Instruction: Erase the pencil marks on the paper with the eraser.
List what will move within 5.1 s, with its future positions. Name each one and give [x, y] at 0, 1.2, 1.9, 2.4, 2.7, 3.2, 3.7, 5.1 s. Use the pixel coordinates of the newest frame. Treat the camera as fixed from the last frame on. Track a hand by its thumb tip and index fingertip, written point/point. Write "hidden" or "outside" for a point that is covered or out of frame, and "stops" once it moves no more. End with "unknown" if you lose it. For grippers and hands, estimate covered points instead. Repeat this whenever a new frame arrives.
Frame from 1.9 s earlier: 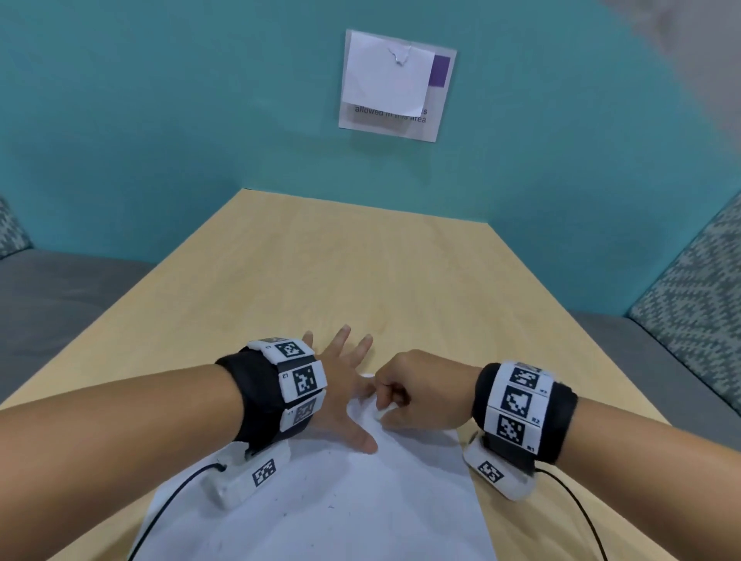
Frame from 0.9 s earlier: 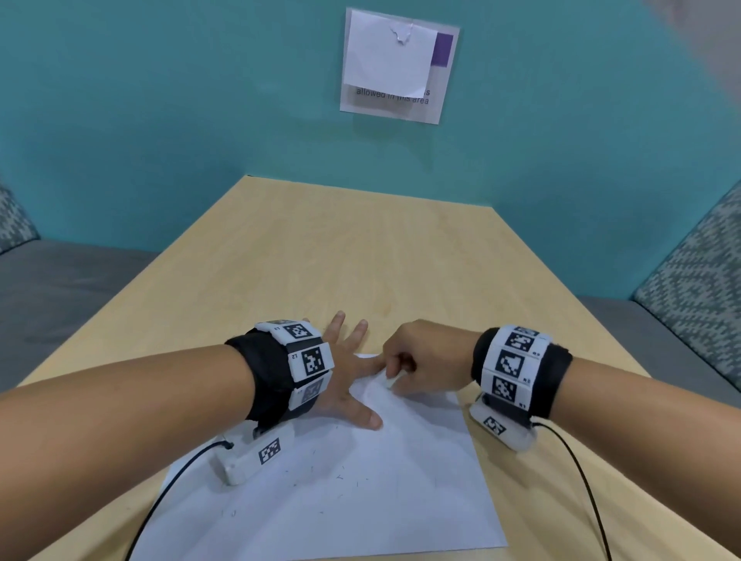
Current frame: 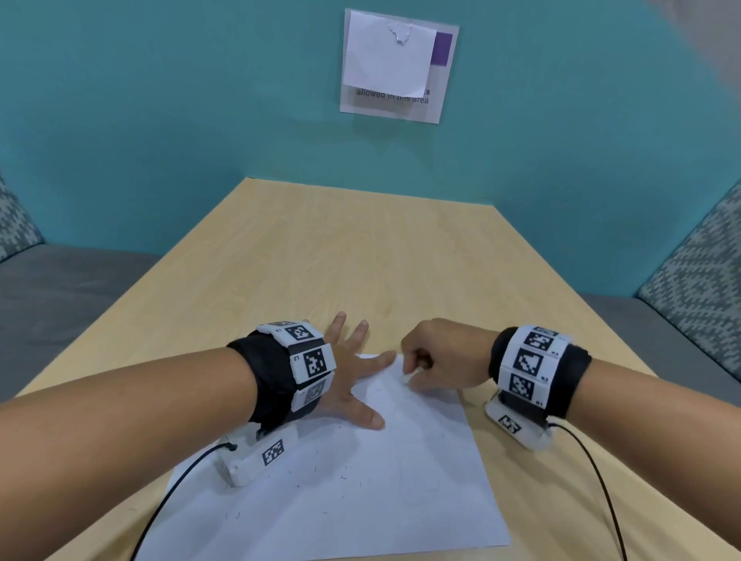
small white eraser: [409, 377] [405, 396] [421, 372] [417, 388] [424, 375] [404, 406] [427, 379] [426, 397]
left hand: [381, 427]/[397, 349] [398, 428]/[414, 360] [399, 427]/[416, 352] [398, 427]/[416, 352] [406, 429]/[430, 353] [405, 431]/[417, 374] [407, 431]/[427, 354] [385, 464]/[407, 367]
right hand: [409, 381]/[411, 376] [407, 399]/[409, 393] [422, 377]/[424, 370] [418, 390]/[418, 384] [426, 377]/[432, 373] [409, 408]/[406, 400] [429, 384]/[430, 380] [429, 396]/[427, 387]

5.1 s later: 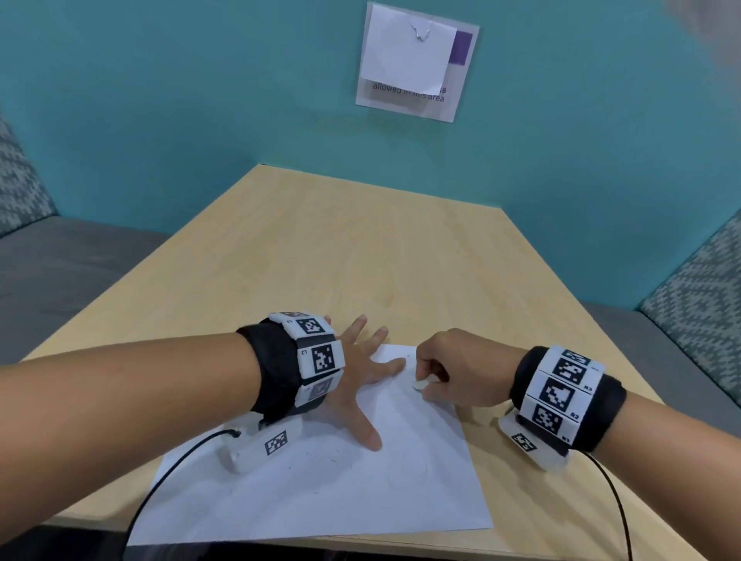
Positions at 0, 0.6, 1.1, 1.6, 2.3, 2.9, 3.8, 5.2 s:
small white eraser: [420, 385] [394, 398] [392, 419] [414, 396] [428, 390] [404, 428] [405, 425] [424, 425]
left hand: [376, 445]/[404, 356] [374, 450]/[406, 370] [374, 448]/[409, 362] [376, 447]/[404, 354] [382, 449]/[420, 364] [393, 449]/[427, 382] [393, 448]/[423, 386] [410, 447]/[438, 392]
right hand: [423, 384]/[421, 376] [399, 397]/[396, 394] [398, 418]/[390, 413] [415, 401]/[414, 394] [428, 393]/[428, 388] [410, 429]/[404, 421] [409, 427]/[406, 419] [429, 428]/[429, 419]

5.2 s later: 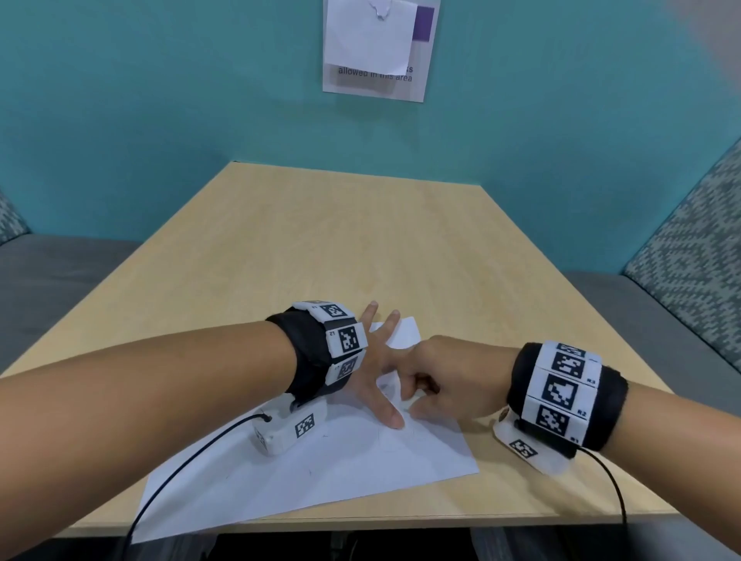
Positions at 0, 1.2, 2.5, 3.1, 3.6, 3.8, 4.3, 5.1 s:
small white eraser: [408, 404] [419, 391] [417, 377] [380, 441] [401, 397] [405, 394] [400, 439] [423, 400]
left hand: [397, 426]/[422, 371] [396, 425]/[431, 348] [377, 451]/[425, 353] [368, 460]/[413, 381] [367, 463]/[416, 369] [369, 462]/[419, 366] [369, 462]/[417, 362] [367, 465]/[412, 353]
right hand: [412, 406]/[411, 397] [419, 392]/[421, 385] [419, 378]/[422, 372] [389, 441]/[385, 438] [406, 401]/[404, 395] [408, 398]/[406, 393] [403, 445]/[400, 438] [427, 402]/[426, 393]

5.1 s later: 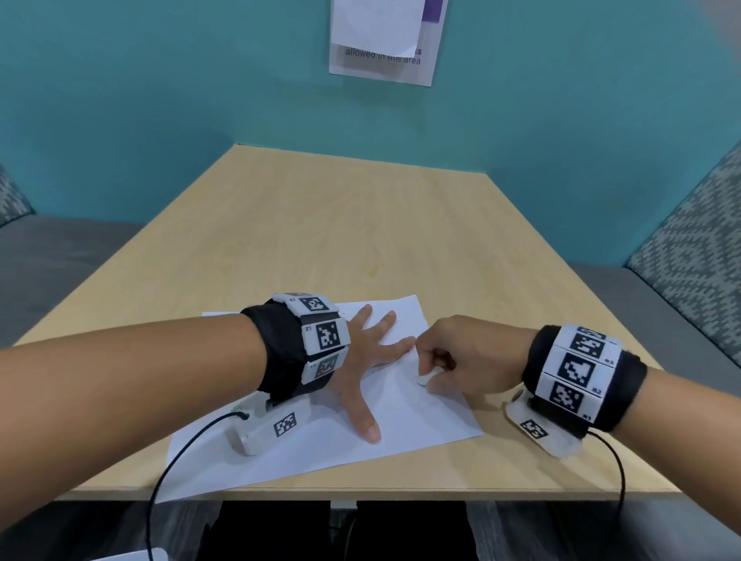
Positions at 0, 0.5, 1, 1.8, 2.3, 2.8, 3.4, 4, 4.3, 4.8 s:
white sheet of paper: [322, 394] [327, 398] [325, 398] [324, 393] [326, 396] [326, 397] [326, 397] [327, 395] [330, 391] [332, 380]
small white eraser: [425, 379] [427, 376] [419, 417] [433, 403] [440, 403] [442, 403] [445, 391] [452, 370] [461, 376] [480, 388]
left hand: [370, 440]/[415, 335] [399, 439]/[440, 358] [394, 441]/[440, 366] [392, 439]/[444, 349] [391, 438]/[440, 343] [392, 438]/[436, 342] [392, 440]/[438, 343] [390, 439]/[435, 344] [385, 442]/[448, 348] [216, 330]/[192, 252]
right hand: [429, 381]/[428, 373] [431, 382]/[425, 377] [423, 416]/[421, 408] [435, 401]/[431, 394] [441, 401]/[435, 394] [444, 402]/[442, 395] [443, 391]/[443, 384] [450, 374]/[452, 369] [480, 339]/[485, 334] [421, 406]/[421, 364]

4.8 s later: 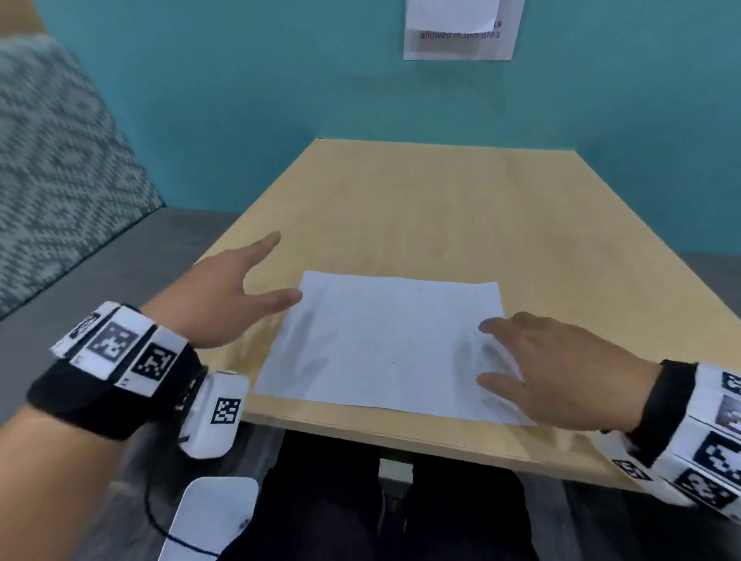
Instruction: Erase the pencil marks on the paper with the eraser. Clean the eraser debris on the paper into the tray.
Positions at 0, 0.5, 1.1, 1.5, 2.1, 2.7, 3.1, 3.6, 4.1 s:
white sheet of paper: [394, 344] [277, 413] [184, 553] outside [195, 517] [205, 504] [189, 495] [169, 501] [156, 514]
small white eraser: [537, 359] [559, 372] hidden hidden hidden hidden hidden hidden hidden
left hand: [298, 291]/[281, 227] [174, 392]/[76, 382] outside outside outside/[134, 541] outside/[167, 547] [210, 493]/[204, 462] [209, 504]/[192, 466] [184, 505]/[171, 474]
right hand: [477, 374]/[480, 337] [370, 463]/[371, 433] [264, 512]/[273, 526] [203, 524]/[209, 515] [213, 468]/[221, 467] [229, 458]/[230, 459] [221, 462]/[232, 458] [198, 468]/[216, 471] [193, 483]/[207, 486]

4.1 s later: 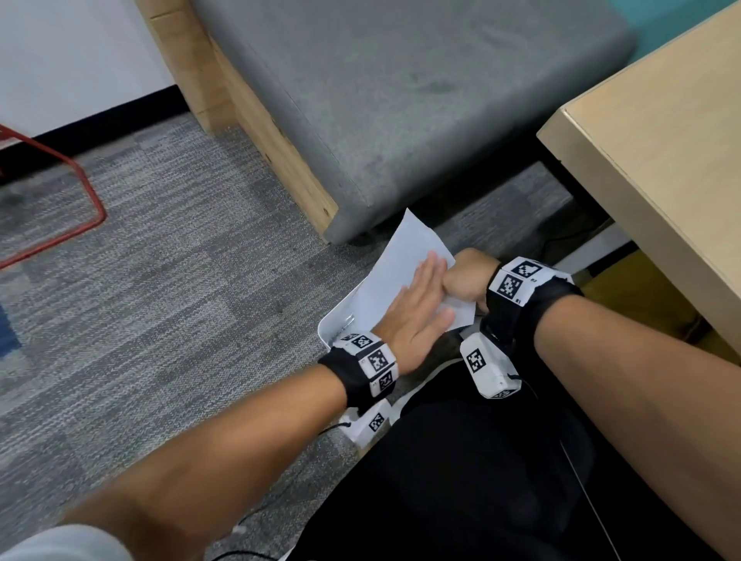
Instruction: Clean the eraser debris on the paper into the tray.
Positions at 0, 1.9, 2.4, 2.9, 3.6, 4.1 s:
white sheet of paper: [403, 283] [414, 288] [407, 285] [420, 284] hidden outside
left hand: [447, 305]/[437, 262] [421, 293]/[415, 282] [387, 382]/[388, 333] [364, 377]/[362, 344] unknown
right hand: [443, 284]/[447, 295] [442, 285]/[449, 278] [453, 276]/[456, 280] [465, 275]/[469, 276] unknown

